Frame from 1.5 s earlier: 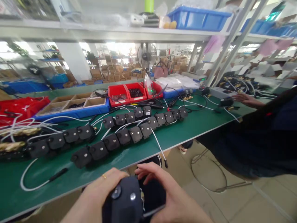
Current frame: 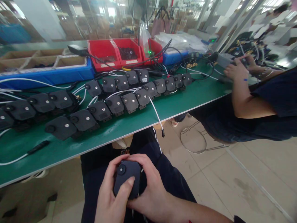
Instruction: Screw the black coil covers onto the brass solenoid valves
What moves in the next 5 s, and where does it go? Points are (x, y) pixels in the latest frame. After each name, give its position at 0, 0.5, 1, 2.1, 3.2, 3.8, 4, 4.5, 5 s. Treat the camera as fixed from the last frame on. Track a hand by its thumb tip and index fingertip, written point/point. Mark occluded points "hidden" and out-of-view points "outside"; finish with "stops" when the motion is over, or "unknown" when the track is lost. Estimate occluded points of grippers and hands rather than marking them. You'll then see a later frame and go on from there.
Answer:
solenoid valve with black cover and white cable: (127, 178) (127, 183) (128, 182) (144, 145) (139, 139) (134, 156) (133, 159) (130, 161) (129, 161)
left hand: (128, 171)/(124, 159) (128, 176)/(127, 161) (133, 176)/(128, 158) (140, 137)/(142, 137) (134, 137)/(135, 132) (128, 147)/(132, 146) (126, 149)/(131, 149) (126, 154)/(127, 150) (123, 153)/(126, 150)
right hand: (123, 198)/(126, 163) (122, 197)/(127, 164) (122, 199)/(128, 161) (139, 155)/(144, 142) (135, 142)/(136, 131) (131, 176)/(133, 143) (129, 180)/(131, 144) (134, 162)/(126, 147) (133, 161)/(125, 146)

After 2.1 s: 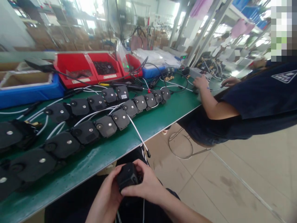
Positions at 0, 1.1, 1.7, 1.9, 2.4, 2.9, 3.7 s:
solenoid valve with black cover and white cable: (127, 177) (121, 169) (112, 205) (109, 213) (104, 219) (103, 219) (97, 220)
left hand: (122, 167)/(125, 166) (116, 165)/(118, 158) (104, 193)/(111, 186) (99, 200)/(108, 193) (99, 208)/(103, 197) (95, 208)/(100, 198) (86, 207)/(92, 193)
right hand: (120, 197)/(127, 171) (114, 179)/(118, 159) outside/(111, 182) outside/(108, 186) (110, 219)/(98, 199) (109, 216)/(98, 194) outside/(94, 187)

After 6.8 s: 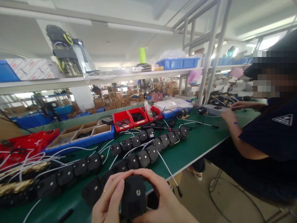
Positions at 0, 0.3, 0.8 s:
solenoid valve with black cover and white cable: (134, 196) (132, 209) outside
right hand: outside/(130, 177) outside/(132, 193) (151, 212)/(149, 201)

